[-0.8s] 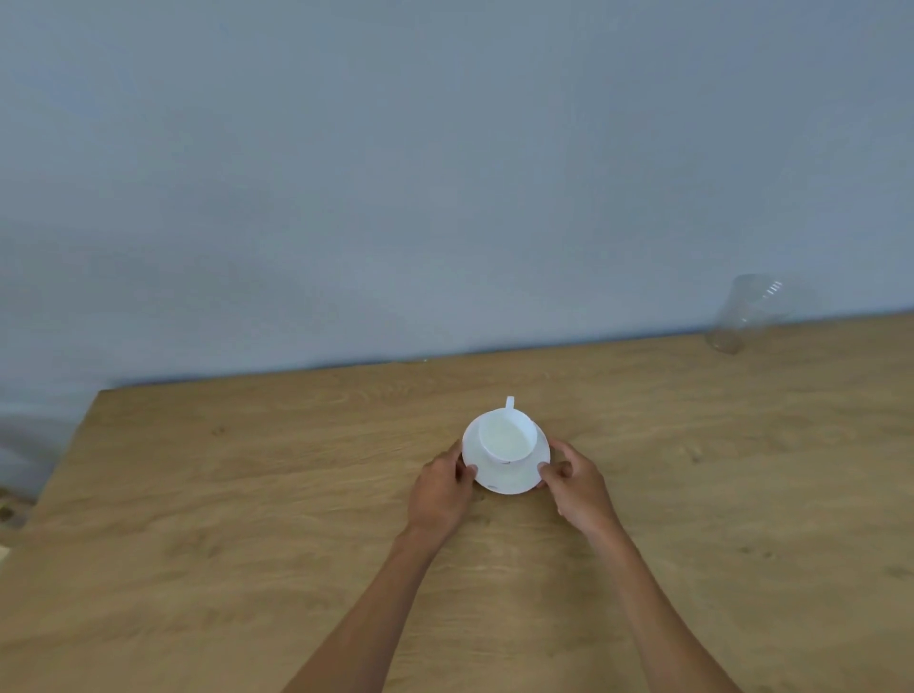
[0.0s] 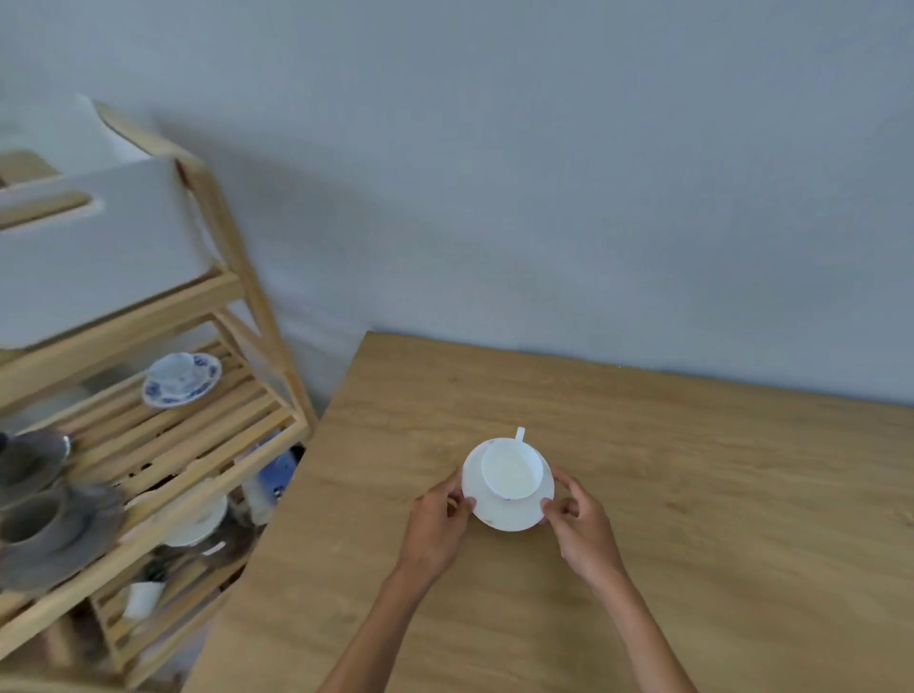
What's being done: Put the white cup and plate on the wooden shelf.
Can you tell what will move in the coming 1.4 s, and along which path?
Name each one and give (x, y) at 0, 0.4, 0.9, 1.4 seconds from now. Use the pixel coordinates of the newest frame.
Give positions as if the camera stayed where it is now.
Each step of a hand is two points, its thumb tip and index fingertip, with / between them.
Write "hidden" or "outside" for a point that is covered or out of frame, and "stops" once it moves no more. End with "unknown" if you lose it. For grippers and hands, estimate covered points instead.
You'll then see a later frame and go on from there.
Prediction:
white cup: (511, 470) (315, 509) (191, 490) (198, 463)
white saucer plate: (507, 490) (312, 530) (194, 506) (199, 477)
left hand: (468, 500)/(480, 479) (272, 552)/(268, 511) (155, 535)/(154, 500) (162, 498)/(157, 476)
right hand: (541, 501)/(544, 472) (354, 529)/(351, 499) (237, 496)/(232, 472) (233, 467)/(233, 449)

